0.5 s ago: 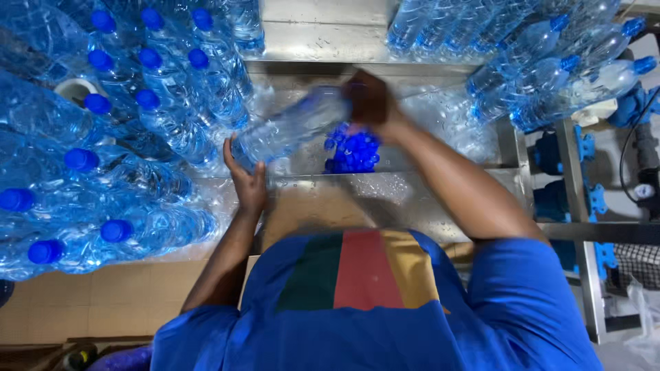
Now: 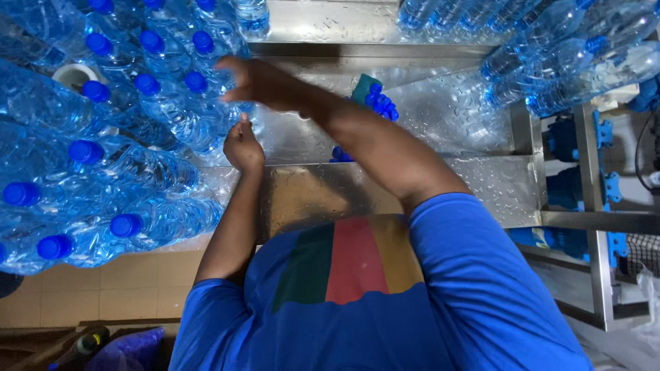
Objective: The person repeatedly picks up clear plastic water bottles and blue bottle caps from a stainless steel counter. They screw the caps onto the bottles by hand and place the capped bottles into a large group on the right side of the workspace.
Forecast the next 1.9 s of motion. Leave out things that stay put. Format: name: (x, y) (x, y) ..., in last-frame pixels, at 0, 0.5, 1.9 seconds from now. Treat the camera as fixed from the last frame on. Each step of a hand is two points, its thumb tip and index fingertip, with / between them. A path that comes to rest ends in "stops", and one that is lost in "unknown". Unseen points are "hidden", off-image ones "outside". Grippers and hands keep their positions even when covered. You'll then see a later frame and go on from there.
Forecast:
clear plastic water bottle: (538, 74) (538, 74) (405, 152)
left hand: (245, 113)/(253, 122) (291, 113)/(287, 117) (353, 131)/(353, 141)
right hand: (210, 95)/(201, 69) (380, 124)/(377, 105) (462, 112)/(450, 106)

